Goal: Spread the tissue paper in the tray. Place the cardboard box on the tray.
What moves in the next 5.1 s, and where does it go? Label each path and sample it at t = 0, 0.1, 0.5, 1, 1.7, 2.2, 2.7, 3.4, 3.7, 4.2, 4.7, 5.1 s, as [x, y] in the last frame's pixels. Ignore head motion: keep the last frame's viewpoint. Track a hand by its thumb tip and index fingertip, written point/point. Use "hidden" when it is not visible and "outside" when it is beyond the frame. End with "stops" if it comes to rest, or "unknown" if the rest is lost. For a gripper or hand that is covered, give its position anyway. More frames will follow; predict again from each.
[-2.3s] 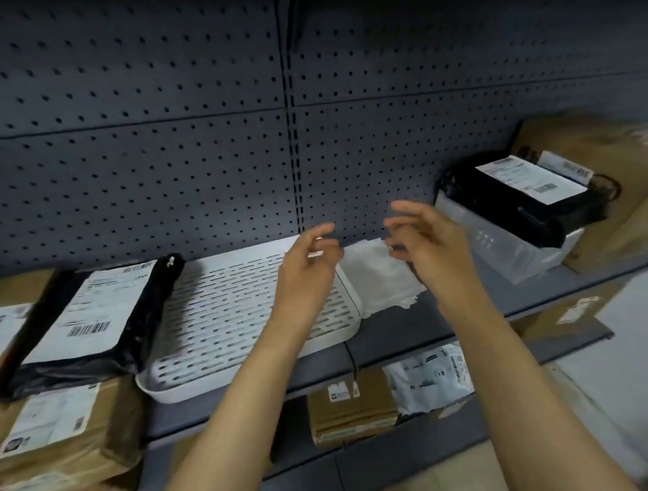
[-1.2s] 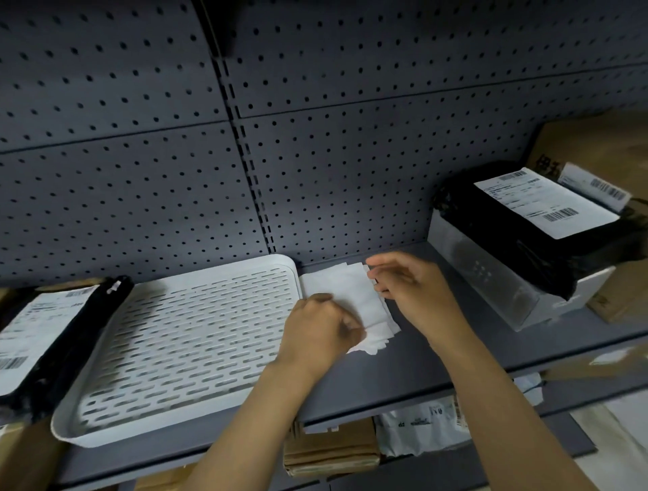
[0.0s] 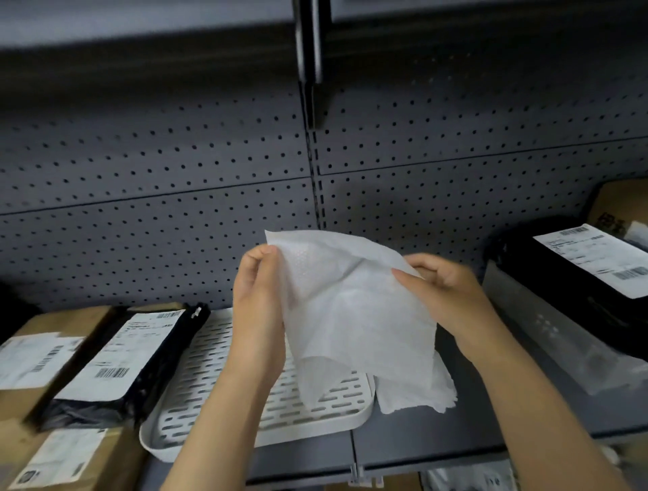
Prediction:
white tissue paper sheet: [354, 309] [348, 323] [274, 336] [253, 337] [279, 357] [289, 362] [284, 356] [298, 355] [282, 364] stops
brown cardboard box with label: [40, 370] [40, 370] [40, 370] [40, 370] [40, 370] [40, 370] [40, 370] [40, 370] [40, 370] [40, 370] [40, 370] outside
left hand: [271, 247]/[281, 252] [253, 252]/[255, 254] [120, 250]/[134, 260] [148, 279]/[157, 297] [186, 307]/[190, 284] [195, 342]/[216, 294] [263, 364]/[259, 336] [279, 363]/[270, 336] [252, 348]/[252, 320] outside/[3, 342] outside outside
right hand: [394, 273]/[387, 269] [387, 278]/[379, 264] [360, 304]/[359, 296] [334, 252]/[326, 261] [339, 286]/[341, 279] [336, 307]/[343, 286] [295, 361]/[292, 331] [316, 362]/[313, 333] [282, 347]/[283, 316] [117, 354]/[113, 330] [30, 365]/[31, 341] [29, 369]/[52, 341]

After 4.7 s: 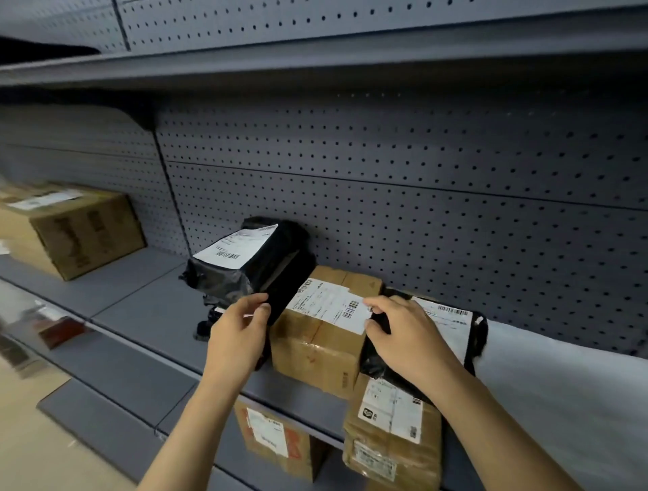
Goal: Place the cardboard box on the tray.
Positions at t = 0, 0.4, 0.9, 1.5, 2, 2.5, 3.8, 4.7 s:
brown cardboard box with label: [324, 326] [326, 325] [327, 326] [333, 285] [331, 259] [349, 267] outside outside
left hand: [262, 302]/[269, 293] [273, 301]/[278, 292] [278, 291]/[288, 300] [274, 290]/[275, 252] [255, 238]/[302, 240] [327, 330]/[302, 253] [587, 324]/[545, 307] [608, 393]/[543, 355]
right hand: [371, 315]/[364, 293] [360, 316]/[367, 298] [349, 324]/[362, 305] [365, 294]/[360, 273] [367, 293]/[392, 264] [347, 328]/[394, 292] outside outside

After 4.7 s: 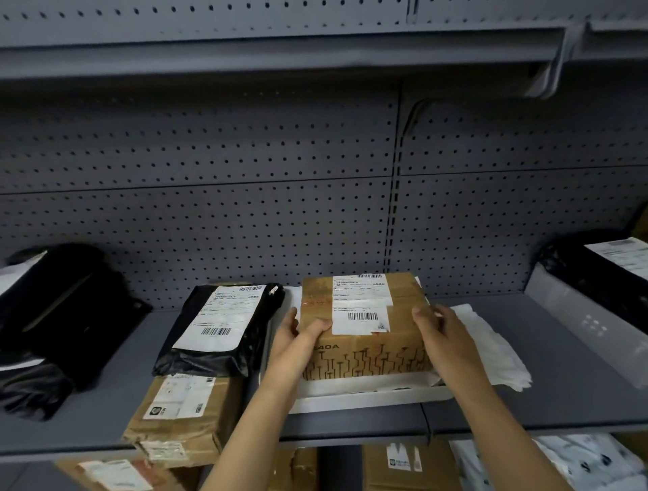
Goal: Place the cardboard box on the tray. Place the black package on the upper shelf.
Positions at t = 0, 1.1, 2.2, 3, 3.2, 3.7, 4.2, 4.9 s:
brown cardboard box with label: [364, 324] outside stops
flat black package with label: [221, 328] [208, 328] [103, 277] outside outside hidden hidden outside
left hand: [332, 317]/[309, 303] [170, 326]/[185, 335] [58, 293]/[95, 267] outside outside unknown
right hand: [416, 305]/[422, 306] [226, 329]/[249, 305] [117, 290]/[133, 260] outside outside unknown

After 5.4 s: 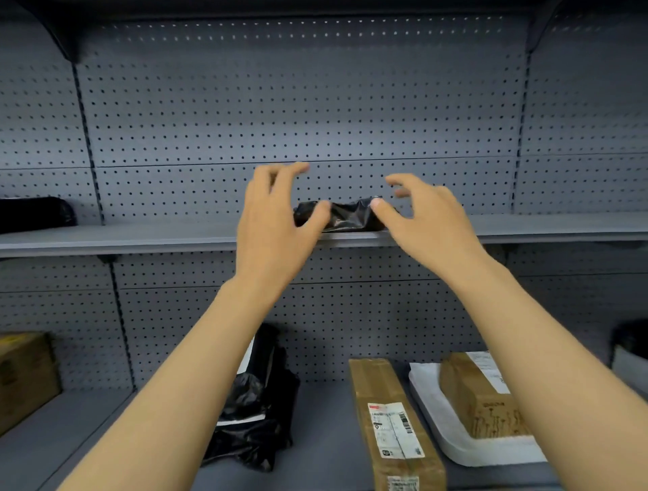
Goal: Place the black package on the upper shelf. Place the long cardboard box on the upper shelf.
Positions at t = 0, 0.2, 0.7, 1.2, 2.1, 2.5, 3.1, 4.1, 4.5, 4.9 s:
long cardboard box: [395, 427] [395, 427] [395, 427] [389, 438] outside hidden [211, 185] [261, 211] stops
bulky black package with label: [255, 366] [255, 366] [255, 366] [255, 366] [255, 366] [255, 366] [255, 366] [255, 366] [255, 366] [232, 364]
left hand: [327, 201]/[306, 167] [320, 308]/[323, 293] [370, 419]/[353, 401] [373, 442]/[390, 447] outside unknown
right hand: [376, 197]/[383, 177] [432, 272]/[414, 275] [416, 426]/[409, 405] [407, 440]/[406, 423] outside unknown

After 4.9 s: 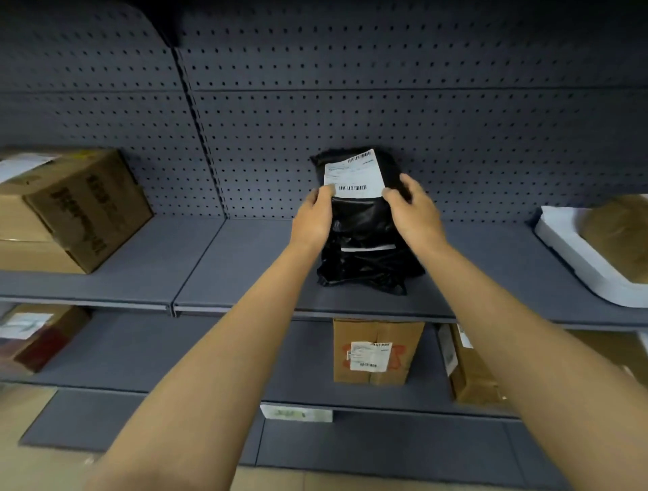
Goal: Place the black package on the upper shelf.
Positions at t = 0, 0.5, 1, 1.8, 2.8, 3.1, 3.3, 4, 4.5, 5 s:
bulky black package with label: [356, 189] [352, 188] [277, 164] hidden outside stops
black package with label: hidden hidden hidden [364, 208] [364, 208] [364, 208] [364, 208] [368, 206] [362, 194] [501, 184]
left hand: [336, 182]/[334, 193] [342, 179]/[347, 181] [266, 155]/[274, 145] unknown
right hand: [386, 188]/[400, 171] [370, 183]/[380, 162] [301, 157]/[306, 119] unknown

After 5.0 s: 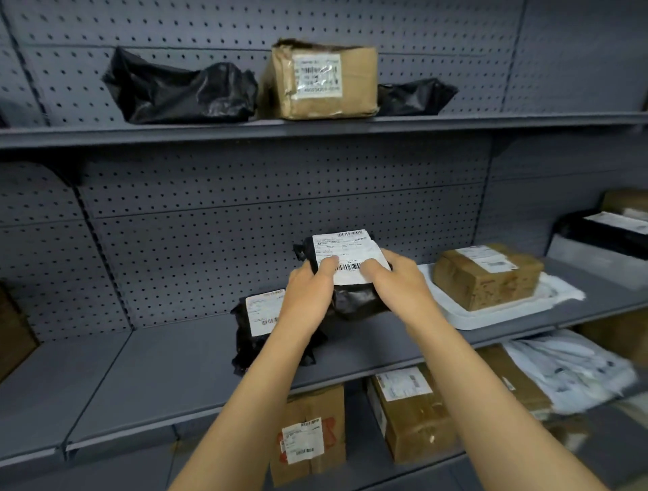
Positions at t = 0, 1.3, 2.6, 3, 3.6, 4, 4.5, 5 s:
black package with label: [344, 265] outside [188, 54] stops
small black package with label: [267, 316] [267, 316] [267, 316] [275, 314] [317, 291] [429, 273] outside outside
left hand: [336, 253]/[339, 256] outside [203, 270]/[207, 255] [263, 315]/[260, 317] [299, 291]/[310, 298] [419, 276]/[420, 272] outside outside
right hand: [366, 266]/[350, 257] outside [288, 276]/[275, 270] [294, 312]/[304, 307] [336, 297]/[333, 283] [453, 278]/[452, 266] outside outside

